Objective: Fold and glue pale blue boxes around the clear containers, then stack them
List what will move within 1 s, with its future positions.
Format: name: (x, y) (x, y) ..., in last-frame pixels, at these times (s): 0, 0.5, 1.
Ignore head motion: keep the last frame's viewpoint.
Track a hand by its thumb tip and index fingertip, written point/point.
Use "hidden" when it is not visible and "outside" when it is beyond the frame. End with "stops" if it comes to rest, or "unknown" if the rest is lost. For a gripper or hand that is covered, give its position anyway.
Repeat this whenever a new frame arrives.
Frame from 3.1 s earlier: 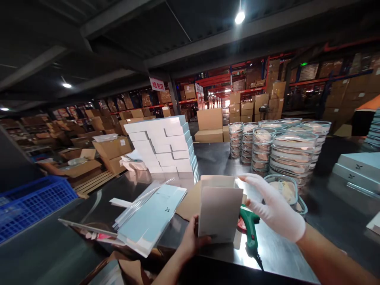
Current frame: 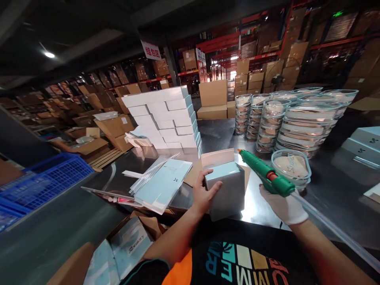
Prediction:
green hot glue gun: (251, 179) (258, 173) (259, 184)
left hand: (220, 181)/(213, 172) (212, 178)/(206, 171) (211, 185)/(210, 176)

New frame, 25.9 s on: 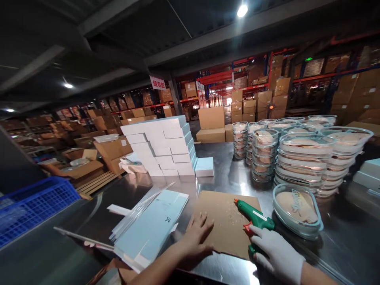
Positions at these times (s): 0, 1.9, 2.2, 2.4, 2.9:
pale blue flat box blank: (153, 226) (156, 221) (167, 200) (219, 221) (228, 220)
left hand: (214, 250)/(213, 221) (148, 216)/(139, 211) (161, 192)/(157, 193) (202, 215)/(209, 205) (221, 223)/(192, 184)

